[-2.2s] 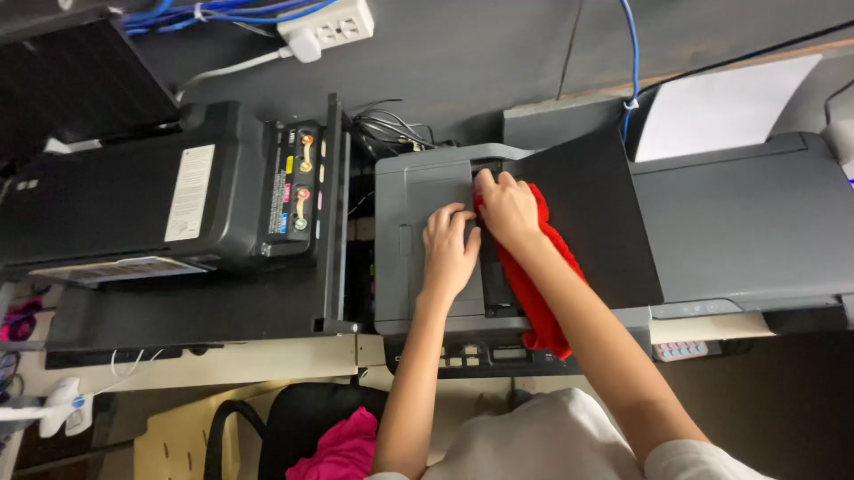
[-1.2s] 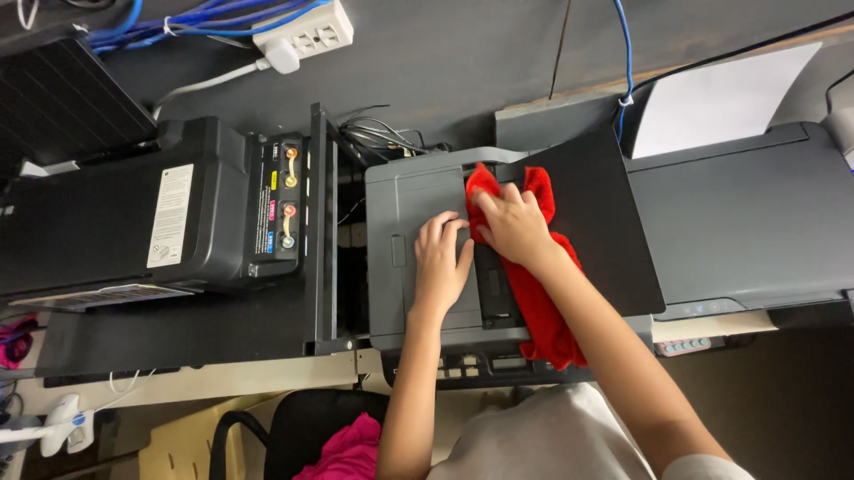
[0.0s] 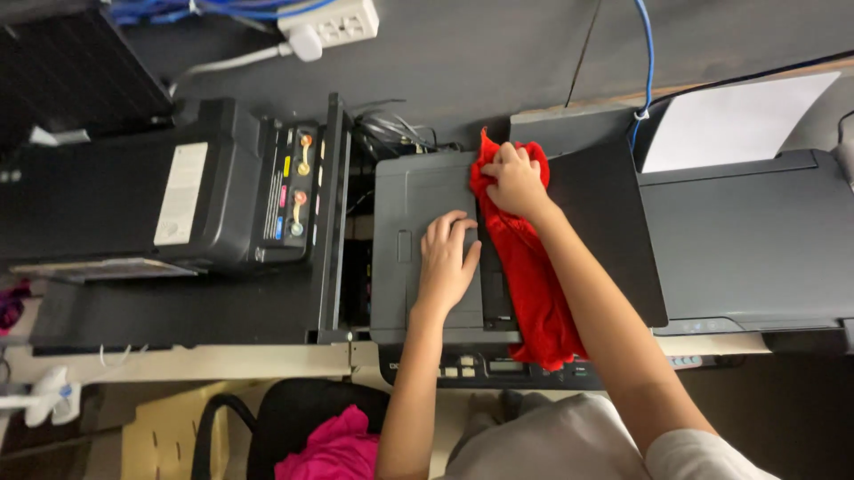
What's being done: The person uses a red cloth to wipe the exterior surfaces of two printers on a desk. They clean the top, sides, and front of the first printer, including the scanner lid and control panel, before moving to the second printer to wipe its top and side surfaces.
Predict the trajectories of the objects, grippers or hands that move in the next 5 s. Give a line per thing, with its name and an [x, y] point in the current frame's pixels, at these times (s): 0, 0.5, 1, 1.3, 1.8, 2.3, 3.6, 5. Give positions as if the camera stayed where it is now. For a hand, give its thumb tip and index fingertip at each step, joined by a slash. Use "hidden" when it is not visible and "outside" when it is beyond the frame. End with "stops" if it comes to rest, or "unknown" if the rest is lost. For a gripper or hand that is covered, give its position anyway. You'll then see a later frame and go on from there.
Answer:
red cloth: [528, 260] [558, 248] [546, 257] [548, 266] [552, 259] [556, 271] [538, 253] [551, 299]
left hand: [478, 243]/[472, 225] [478, 243]/[474, 225] [482, 245]/[477, 225] [482, 243]/[477, 221] [486, 228]/[479, 211] [489, 223]/[484, 199] [505, 250]/[499, 217] [502, 267]/[503, 232]
right hand: [493, 189]/[484, 174] [550, 156]/[540, 138] [506, 191]/[483, 178] [496, 192]/[501, 190] [505, 181]/[494, 175] [487, 217]/[493, 181] [529, 227]/[521, 203] [558, 311]/[546, 277]

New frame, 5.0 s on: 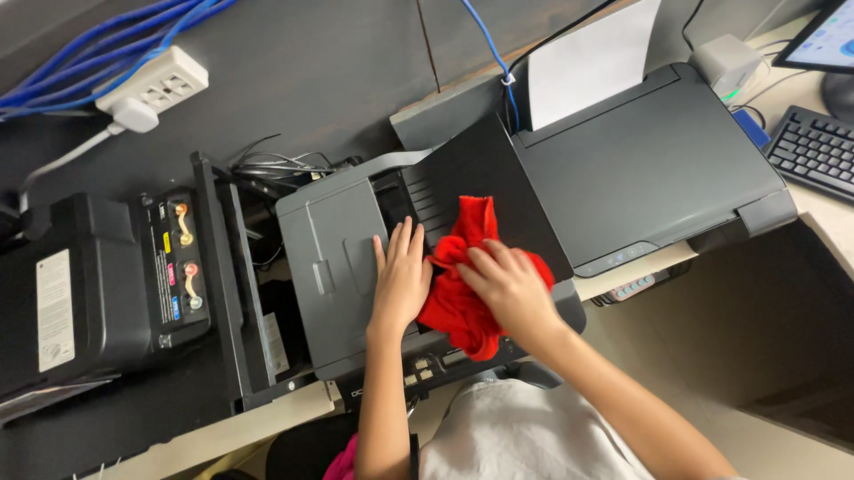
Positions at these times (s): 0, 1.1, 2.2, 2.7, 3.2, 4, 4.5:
red cloth: [474, 277] [570, 294] [410, 278] [445, 260] [487, 325] [529, 265] [506, 272]
black document feeder flap: [496, 200] [492, 200] [383, 237] stops
left hand: [427, 260]/[417, 225] [559, 293]/[558, 248] [363, 314]/[341, 295] [395, 322]/[337, 300] [394, 332]/[346, 304] [457, 317]/[459, 302] [440, 314]/[440, 300]
right hand: [483, 286]/[462, 258] [606, 258]/[603, 233] [362, 271]/[343, 246] [424, 217]/[417, 191] [504, 318]/[483, 294] [531, 238]/[507, 204] [494, 239]/[467, 209]

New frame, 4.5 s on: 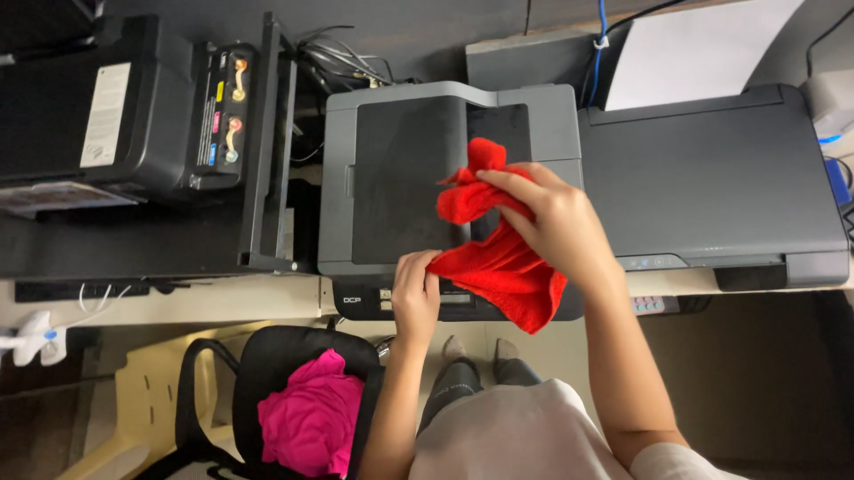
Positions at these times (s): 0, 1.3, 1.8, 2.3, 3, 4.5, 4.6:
red cloth: [504, 247] [421, 255] [410, 248] [429, 231] [505, 191] [414, 303] [407, 312]
black document feeder flap: [407, 177] [399, 175] [400, 162] [389, 179] stops
left hand: [430, 267]/[434, 253] [388, 284]/[386, 265] [364, 289]/[353, 279] [398, 261]/[391, 233] [548, 244]/[549, 225] [387, 315]/[397, 304] [391, 303]/[393, 292]
right hand: [503, 208]/[486, 168] [360, 211]/[346, 197] [353, 191]/[343, 176] [424, 132]/[420, 121] [508, 174]/[491, 157] [413, 322]/[412, 305] [409, 328]/[406, 311]

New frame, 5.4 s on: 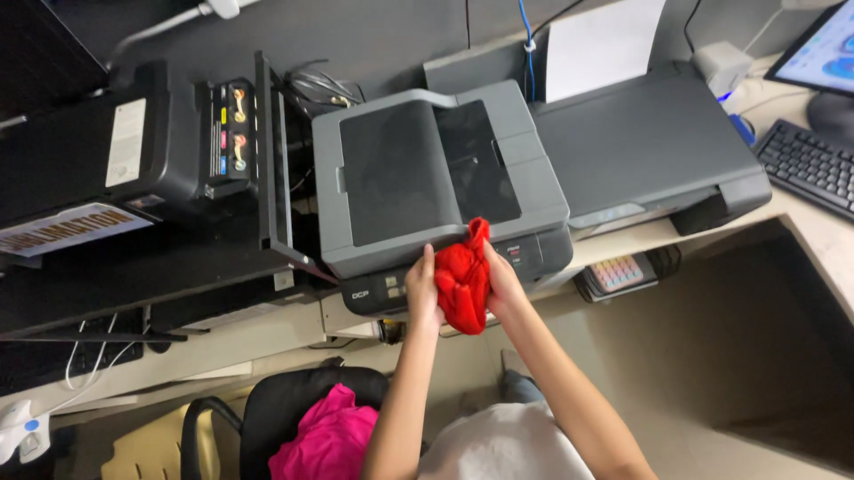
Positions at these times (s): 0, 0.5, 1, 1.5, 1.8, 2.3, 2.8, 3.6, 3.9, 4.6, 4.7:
red cloth: [462, 277] [470, 278] [479, 186] [475, 158] [456, 158] [392, 200] [327, 165] [381, 152] [489, 162] [487, 141] [485, 147]
gray scanner lid: [438, 176] [441, 158] [446, 83] [434, 54] [423, 67] [398, 55] stops
left hand: [427, 247]/[445, 248] [425, 230]/[440, 222] [452, 129]/[436, 101] [451, 100]/[433, 66] [433, 123]/[422, 83] [375, 201]/[370, 191] [294, 157]/[247, 125] [365, 152]/[345, 105] [410, 146]/[403, 104] [415, 135]/[404, 107] [390, 128]/[390, 113]
right hand: [485, 239]/[467, 241] [469, 235]/[468, 180] [468, 115]/[476, 42] [459, 91]/[462, 23] [457, 123]/[463, 94] [392, 163]/[398, 150] [361, 134]/[328, 127] [412, 120]/[394, 113] [560, 88]/[554, 73] [561, 62]/[540, 48] [547, 64]/[529, 54]

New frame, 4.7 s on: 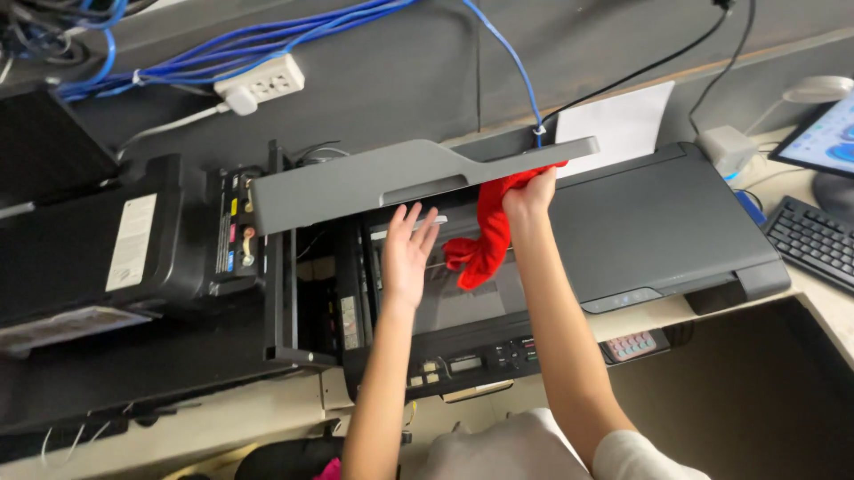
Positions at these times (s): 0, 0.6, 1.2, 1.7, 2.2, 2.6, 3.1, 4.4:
red cloth: [492, 227] [456, 247] [379, 252] [401, 256] [395, 246] [406, 256] [419, 240] [410, 258]
left hand: [404, 220]/[402, 201] [361, 230]/[364, 210] [333, 269]/[326, 257] [348, 273]/[338, 264] [355, 269]/[332, 258] [359, 267]/[337, 255] [358, 263]/[340, 253] [346, 264]/[325, 254]
right hand: [553, 152]/[536, 143] [505, 164]/[487, 153] [352, 234]/[347, 221] [345, 263]/[339, 241] [350, 264]/[342, 238] [364, 276]/[358, 249] [359, 238]/[354, 224] [355, 295]/[343, 268]

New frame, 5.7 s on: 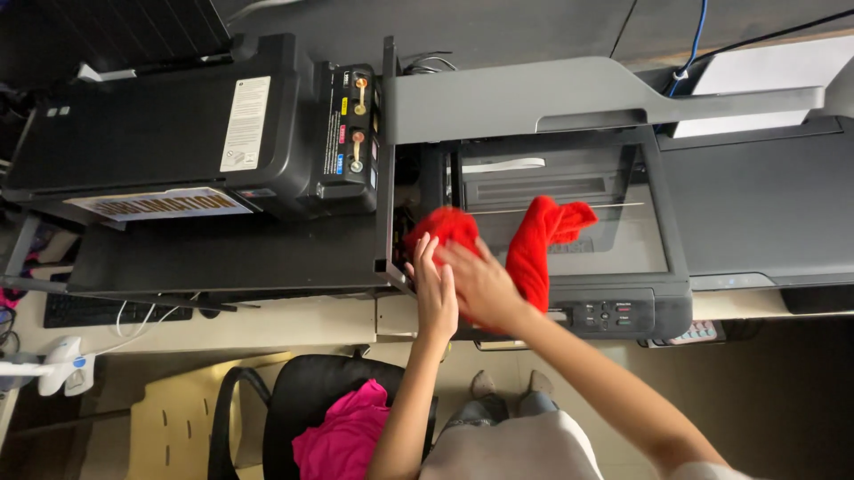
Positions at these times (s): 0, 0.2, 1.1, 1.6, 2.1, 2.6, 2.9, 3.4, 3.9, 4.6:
red cloth: [507, 251] [508, 199] [545, 206] [585, 185] [624, 176] [594, 197] [657, 191] [656, 187] [675, 203] [686, 184]
left hand: [448, 264]/[433, 238] [455, 262]/[441, 235] [503, 226]/[482, 191] [503, 215]/[483, 185] [509, 218]/[487, 188] [515, 220]/[494, 191] [530, 224]/[513, 196] [612, 240]/[610, 210] [610, 200]/[608, 171] [596, 143]/[592, 125]
right hand: [445, 294]/[431, 261] [447, 202]/[454, 172] [464, 196]/[466, 168] [491, 165]/[500, 157] [533, 160]/[540, 146] [498, 174]/[504, 153] [583, 163]/[591, 141] [603, 147]/[608, 124] [604, 177]/[611, 150] [613, 138]/[614, 125]

